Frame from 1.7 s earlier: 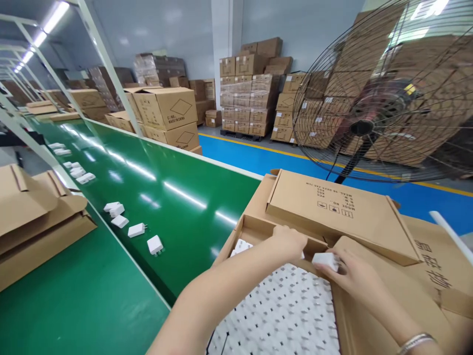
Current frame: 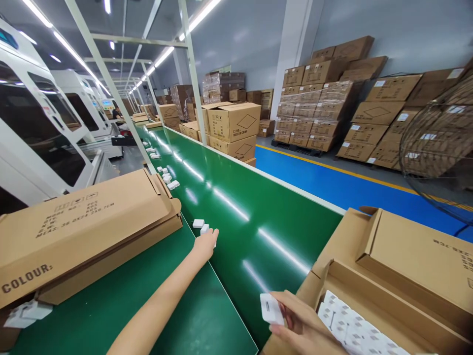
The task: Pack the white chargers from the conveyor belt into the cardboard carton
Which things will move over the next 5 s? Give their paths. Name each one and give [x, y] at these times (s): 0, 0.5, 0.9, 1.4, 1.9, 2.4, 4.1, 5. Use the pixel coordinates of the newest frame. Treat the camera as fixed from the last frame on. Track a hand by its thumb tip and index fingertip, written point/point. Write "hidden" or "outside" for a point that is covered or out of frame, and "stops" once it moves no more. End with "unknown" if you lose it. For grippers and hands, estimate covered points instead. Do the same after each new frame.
white USB charger: [271, 309] [289, 330] [307, 353] outside outside [418, 335] hidden hidden
pair of white USB chargers: [205, 230] [218, 250] [288, 320] outside outside hidden hidden hidden
pair of white USB chargers: [198, 224] [198, 224] [198, 224] [198, 224] [198, 224] [198, 224] [264, 310] outside
left hand: [211, 249]/[216, 240] [225, 253]/[221, 249] [273, 328]/[280, 308] outside outside/[331, 351] [382, 328]/[384, 318] [248, 305]/[245, 298] outside/[317, 334]

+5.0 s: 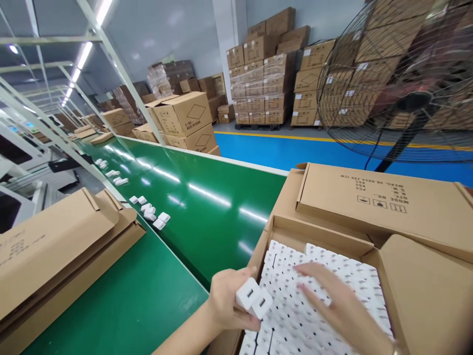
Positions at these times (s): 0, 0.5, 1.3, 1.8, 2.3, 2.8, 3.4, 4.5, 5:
pair of white USB chargers: [254, 299] [265, 332] [267, 278] [288, 254] [299, 242] hidden hidden hidden hidden
pair of white USB chargers: [161, 221] [161, 221] [161, 221] [161, 221] [161, 221] [161, 221] [195, 269] [214, 274] hidden
left hand: [256, 310]/[253, 276] outside/[267, 304] [283, 296]/[270, 246] unknown
right hand: [300, 287]/[291, 270] [272, 335]/[268, 288] [280, 307]/[281, 278] [301, 282]/[289, 267] [290, 286]/[277, 278] [286, 285]/[273, 283] [278, 285]/[268, 288] [273, 301]/[261, 302] [280, 307]/[274, 316]

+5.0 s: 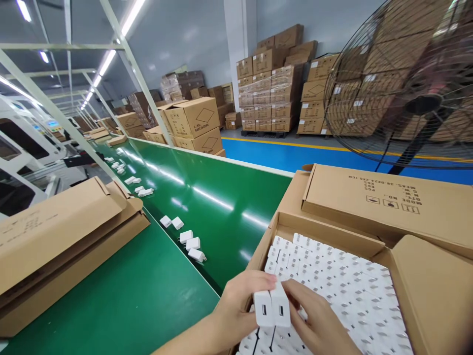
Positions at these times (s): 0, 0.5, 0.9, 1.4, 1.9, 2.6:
pair of white USB chargers: [271, 306] [275, 317] [277, 319] hidden hidden hidden
pair of white USB chargers: [171, 222] [171, 222] [171, 222] [171, 222] [171, 222] [188, 253]
pair of white USB chargers: [190, 240] [190, 240] [190, 240] [190, 240] [190, 240] [207, 285]
left hand: [281, 318]/[277, 293] [283, 331]/[281, 302] [283, 334]/[282, 306] [290, 237]/[297, 233] [282, 224]/[289, 228] [203, 258]/[215, 242]
right hand: [283, 298]/[277, 307] [298, 321]/[294, 336] [296, 320]/[294, 337] [282, 311]/[277, 321] [283, 307]/[275, 317] [230, 287]/[227, 281]

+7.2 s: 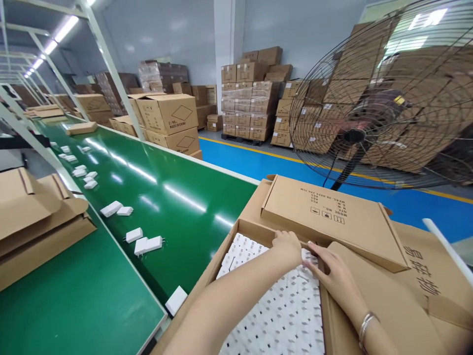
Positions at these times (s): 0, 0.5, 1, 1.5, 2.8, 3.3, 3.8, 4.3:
pair of white USB chargers: [143, 242] [143, 242] [145, 250] [131, 251] [152, 292] [149, 298] [159, 294] [252, 229]
pair of white USB chargers: [176, 301] [176, 301] [171, 307] [158, 266] hidden hidden [251, 299] [275, 238]
left hand: [301, 269]/[294, 243] [269, 253]/[271, 243] [159, 260]/[165, 252] [139, 257]/[146, 245] [206, 318]/[209, 284] [205, 331]/[209, 298] [204, 338]/[213, 297] [253, 237]/[259, 228]
right hand: [307, 263]/[307, 247] [314, 263]/[311, 249] [182, 307]/[172, 302] [165, 272]/[165, 273] unknown

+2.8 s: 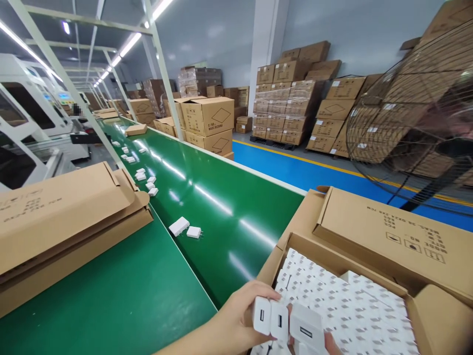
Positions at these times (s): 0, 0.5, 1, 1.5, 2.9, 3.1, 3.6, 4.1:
pair of white USB chargers: [271, 318] [285, 328] [292, 323] [328, 250] hidden hidden hidden hidden
pair of white USB chargers: hidden hidden [325, 334] [340, 263] hidden hidden hidden hidden
white USB charger: [181, 225] [181, 225] [181, 225] [181, 225] [225, 250] [222, 246] [268, 302] [275, 297]
white USB charger: [194, 232] [194, 232] [194, 232] [194, 232] [238, 273] [238, 268] [280, 297] [287, 296]
left hand: [286, 347]/[281, 306] outside/[289, 324] outside/[294, 325] [312, 256]/[318, 247] [218, 258]/[218, 250] [216, 241]/[221, 258] [255, 282]/[282, 336] [266, 276]/[282, 342]

